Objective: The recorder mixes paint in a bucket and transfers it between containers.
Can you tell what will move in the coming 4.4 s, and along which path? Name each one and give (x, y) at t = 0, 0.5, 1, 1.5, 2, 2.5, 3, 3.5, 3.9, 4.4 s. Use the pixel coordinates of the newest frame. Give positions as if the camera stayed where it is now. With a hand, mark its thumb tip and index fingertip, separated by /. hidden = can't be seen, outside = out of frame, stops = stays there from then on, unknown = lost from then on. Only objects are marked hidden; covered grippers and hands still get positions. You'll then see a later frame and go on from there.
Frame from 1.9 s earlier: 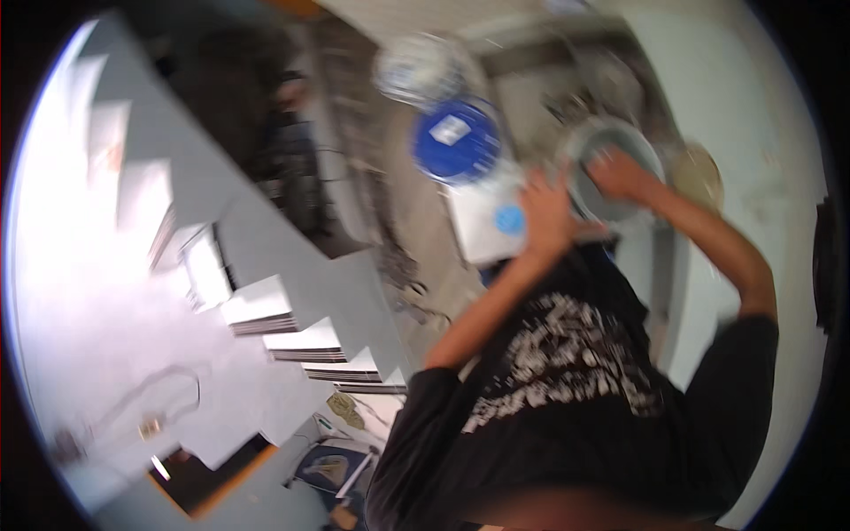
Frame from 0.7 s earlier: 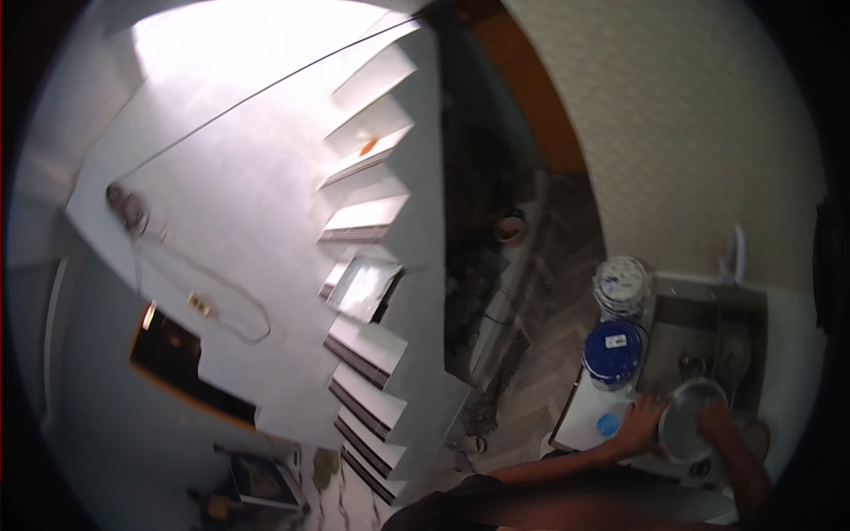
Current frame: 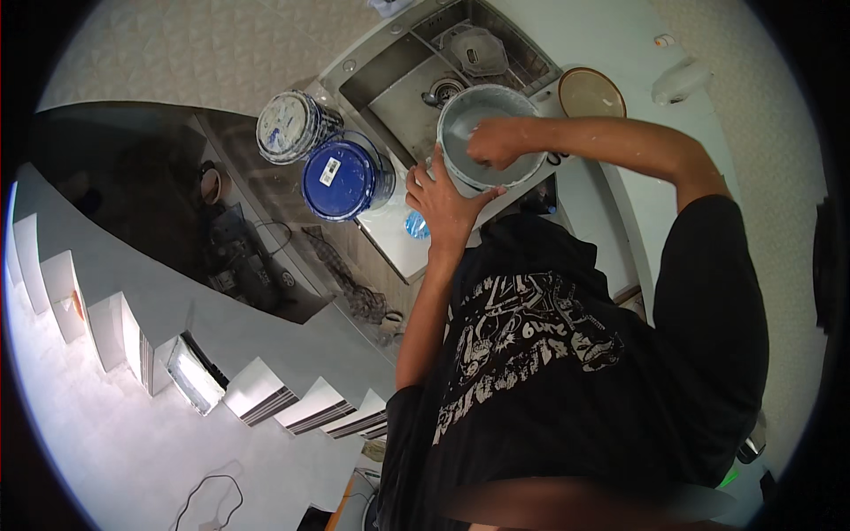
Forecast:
paint-coated metal spoon: hidden hidden hidden (462, 114) (453, 130) (474, 131) (489, 128) (470, 111) (463, 120) (454, 131)
right hand: (498, 158)/(493, 155) (505, 154)/(502, 151) (500, 138)/(494, 135) (484, 137)/(479, 133) (481, 154)/(476, 152) (499, 158)/(494, 154) (508, 152)/(504, 149) (488, 134)/(483, 130) (487, 135)/(484, 131) (481, 153)/(479, 151)

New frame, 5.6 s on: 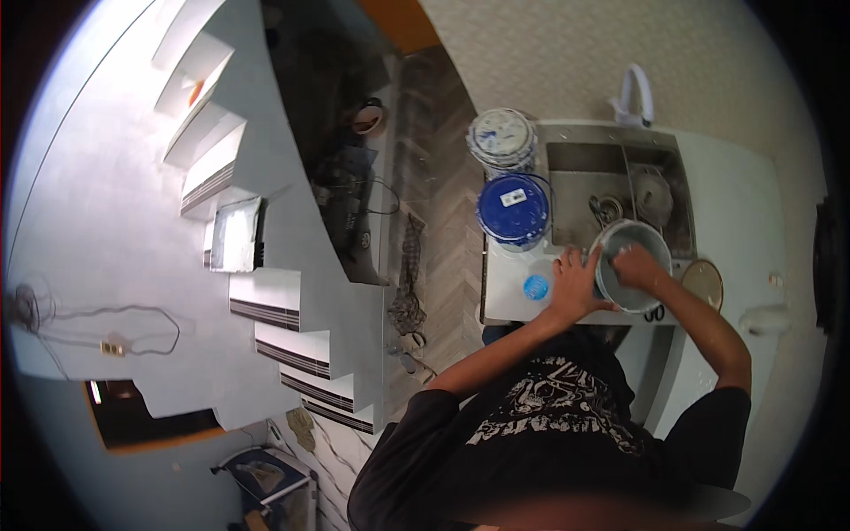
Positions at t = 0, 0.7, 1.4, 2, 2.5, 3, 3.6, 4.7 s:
paint-coated metal spoon: hidden hidden hidden hidden (658, 255) (666, 267) (659, 274) (658, 274)
right hand: (625, 278)/(624, 274) (644, 269)/(640, 262) (619, 271)/(615, 264) (628, 279)/(628, 277) (666, 269)/(664, 262) (676, 283)/(675, 273) (666, 284)/(665, 277) (667, 279)/(666, 276)

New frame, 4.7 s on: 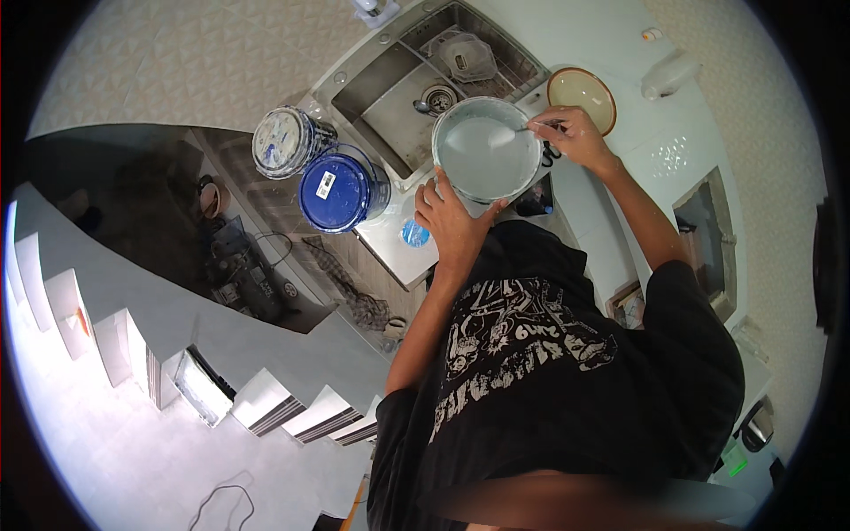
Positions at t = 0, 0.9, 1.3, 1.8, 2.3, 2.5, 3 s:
paint-coated metal spoon: (521, 130) (515, 131) (511, 136) (521, 118) (489, 70) (430, 58) (405, 101)
right hand: (533, 128)/(531, 125) (523, 131)/(520, 127) (520, 128)/(519, 128) (537, 100)/(534, 110) (491, 40)/(498, 55) (433, 38)/(438, 47) (414, 89)/(411, 94)

